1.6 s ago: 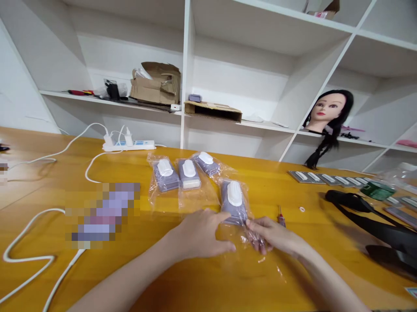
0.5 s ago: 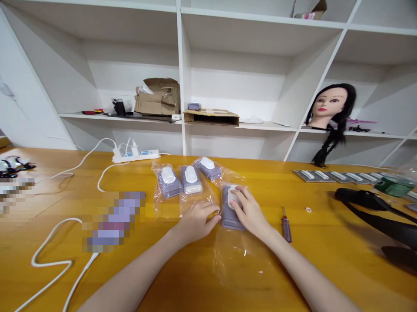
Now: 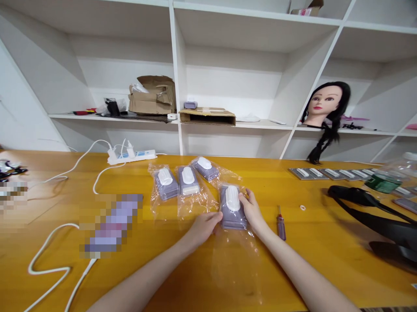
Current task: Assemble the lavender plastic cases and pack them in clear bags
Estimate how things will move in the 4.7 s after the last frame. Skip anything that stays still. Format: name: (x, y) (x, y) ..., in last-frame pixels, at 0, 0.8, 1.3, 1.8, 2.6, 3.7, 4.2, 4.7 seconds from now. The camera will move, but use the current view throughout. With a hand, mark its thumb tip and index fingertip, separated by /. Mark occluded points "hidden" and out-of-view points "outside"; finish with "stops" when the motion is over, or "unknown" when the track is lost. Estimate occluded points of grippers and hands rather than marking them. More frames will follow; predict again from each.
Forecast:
lavender case with white oval brush: (233, 205) (226, 200) (224, 198) (227, 195) (228, 193) (225, 209) (219, 222) (219, 212)
clear plastic bag: (235, 231) (221, 225) (218, 230) (222, 206) (224, 205) (226, 206) hidden hidden
translucent plastic cap: hidden hidden hidden hidden hidden hidden (249, 207) (237, 194)
lavender end cap: hidden hidden hidden hidden hidden (223, 235) (191, 236) (203, 230)
left hand: (222, 212)/(227, 225) (220, 222)/(225, 215) (211, 200)/(220, 205) (209, 230)/(214, 236) (225, 232)/(230, 228) (220, 217)/(219, 213) (198, 218)/(203, 215) (203, 218)/(208, 214)
right hand: (241, 192)/(242, 185) (242, 195)/(249, 183) (227, 179)/(224, 182) (236, 179)/(236, 179) (237, 176)/(234, 175) (237, 178)/(233, 178) unknown

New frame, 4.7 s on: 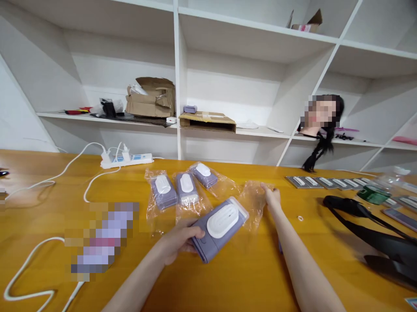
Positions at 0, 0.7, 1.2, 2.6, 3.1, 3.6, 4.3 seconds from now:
lavender case with white oval brush: (220, 227) (210, 217) (207, 219) (209, 223) (214, 231) (196, 262) (195, 263)
clear plastic bag: hidden (249, 206) (246, 208) (249, 188) (248, 192) stops
translucent plastic cap: (239, 208) (215, 190) (215, 191) (220, 199) (227, 208) (212, 223) (214, 227)
lavender end cap: (203, 247) (205, 245) (199, 247) (199, 245) (200, 255) (176, 291) (171, 289)
left hand: (203, 233)/(209, 229) (202, 242)/(209, 218) (198, 239)/(208, 212) (199, 237)/(208, 218) (201, 246)/(214, 223) (204, 217)/(208, 235) (208, 232)/(211, 237)

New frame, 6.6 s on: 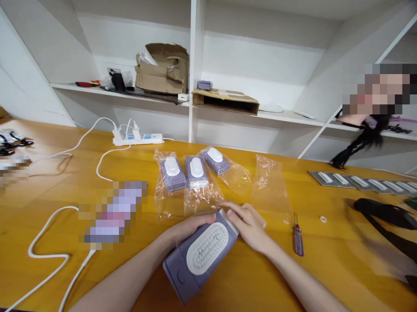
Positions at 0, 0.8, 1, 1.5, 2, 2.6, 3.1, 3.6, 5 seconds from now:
lavender case with white oval brush: (204, 252) (203, 254) (202, 253) (202, 250) (204, 254) (206, 255) (208, 256) (210, 257) (206, 213)
white roller insert: (228, 221) (230, 224) (227, 220) (226, 214) (227, 216) (231, 220) (236, 221) (246, 206) (242, 225)
lavender end cap: (180, 278) (180, 281) (178, 279) (180, 276) (179, 281) (183, 284) (185, 286) (190, 288) (215, 241)
left hand: (217, 214)/(221, 226) (218, 217)/(223, 229) (215, 213)/(223, 232) stops
right hand: (227, 210)/(218, 208) (223, 211)/(223, 219) (226, 212)/(217, 208) (232, 214)/(217, 205) (229, 217)/(221, 217) (226, 207)/(223, 214) (227, 209)/(230, 216) (246, 189)/(242, 200) (218, 241)/(212, 222)

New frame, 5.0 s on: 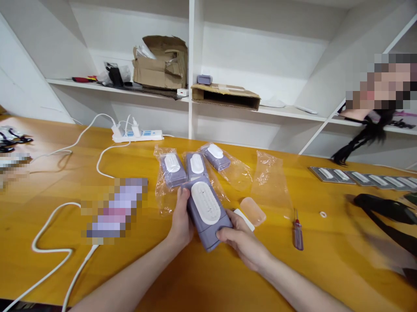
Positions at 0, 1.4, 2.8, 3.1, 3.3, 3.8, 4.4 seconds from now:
lavender case with white oval brush: (207, 208) (208, 217) (208, 211) (204, 208) (202, 206) (211, 196) (201, 182)
lavender end cap: (216, 236) (214, 248) (219, 237) (215, 232) (211, 233) (230, 218) (211, 210)
red-handled screwdriver: (297, 232) (297, 232) (315, 214) (243, 212) (242, 213) (250, 211) (238, 221)
left hand: (189, 186)/(195, 187) (200, 188)/(206, 194) (192, 186)/(201, 185) (187, 185)/(194, 184) (185, 185)/(192, 187) (192, 191)/(198, 183) (203, 195)/(203, 190)
right hand: (219, 235)/(213, 217) (210, 241)/(209, 208) (302, 208)/(306, 216) (238, 204)/(241, 213) (236, 204)/(237, 214) (227, 216)/(241, 215) (229, 223)/(230, 221)

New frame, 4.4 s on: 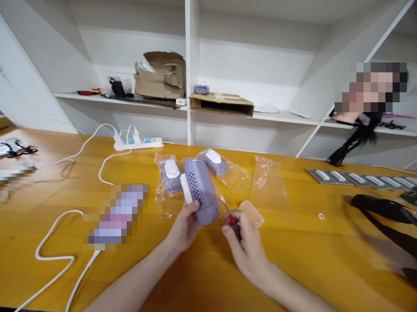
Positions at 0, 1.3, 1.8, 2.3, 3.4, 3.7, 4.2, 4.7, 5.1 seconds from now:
lavender case with white oval brush: (198, 186) (208, 195) (208, 194) (200, 183) (201, 189) (202, 190) (215, 200) (206, 192) (198, 188)
lavender end cap: (208, 213) (196, 224) (201, 225) (202, 211) (206, 214) (205, 216) (204, 227) (207, 221) (205, 217)
red-handled screwdriver: (233, 223) (231, 231) (231, 233) (240, 211) (234, 221) (233, 223) (236, 228) (229, 229) (226, 229)
left hand: (201, 199)/(201, 194) (197, 203)/(204, 201) (197, 206)/(205, 202) (191, 192)/(199, 193) (206, 203)/(203, 187) (206, 204)/(200, 187) (218, 223)/(216, 205) (212, 206)/(208, 197) (204, 198)/(202, 194)
right hand: (226, 226)/(227, 223) (233, 232)/(230, 241) (230, 231)/(230, 241) (242, 213)/(234, 211) unknown

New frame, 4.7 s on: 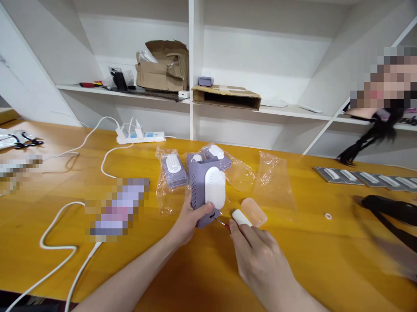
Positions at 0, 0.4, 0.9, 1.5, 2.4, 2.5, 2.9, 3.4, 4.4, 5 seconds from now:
lavender case with white oval brush: (208, 188) (200, 183) (205, 184) (205, 186) (212, 190) (217, 193) (230, 206) (236, 200) (267, 188) (250, 200)
lavender end cap: (208, 218) (205, 213) (207, 216) (207, 218) (207, 226) (209, 232) (215, 242) (215, 239) (216, 239) (224, 236)
red-handled screwdriver: (231, 228) (227, 229) (294, 209) (289, 242) (284, 241) (284, 241) (284, 241) (284, 241) hidden hidden
left hand: (213, 203)/(209, 193) (206, 194)/(203, 190) (207, 193)/(209, 190) (205, 192)/(215, 192) (199, 193)/(214, 192) (203, 195)/(220, 196) (212, 199)/(238, 213) (214, 203)/(236, 215) (224, 217)/(226, 216) (221, 218)/(222, 198)
right hand: (246, 237)/(231, 221) (241, 240)/(229, 225) (297, 210)/(291, 210) (291, 239)/(282, 234) (271, 194)/(267, 192) (258, 189)/(253, 184) (245, 191)/(235, 199) (250, 187)/(238, 191) (285, 178)/(272, 175) (264, 186)/(252, 184)

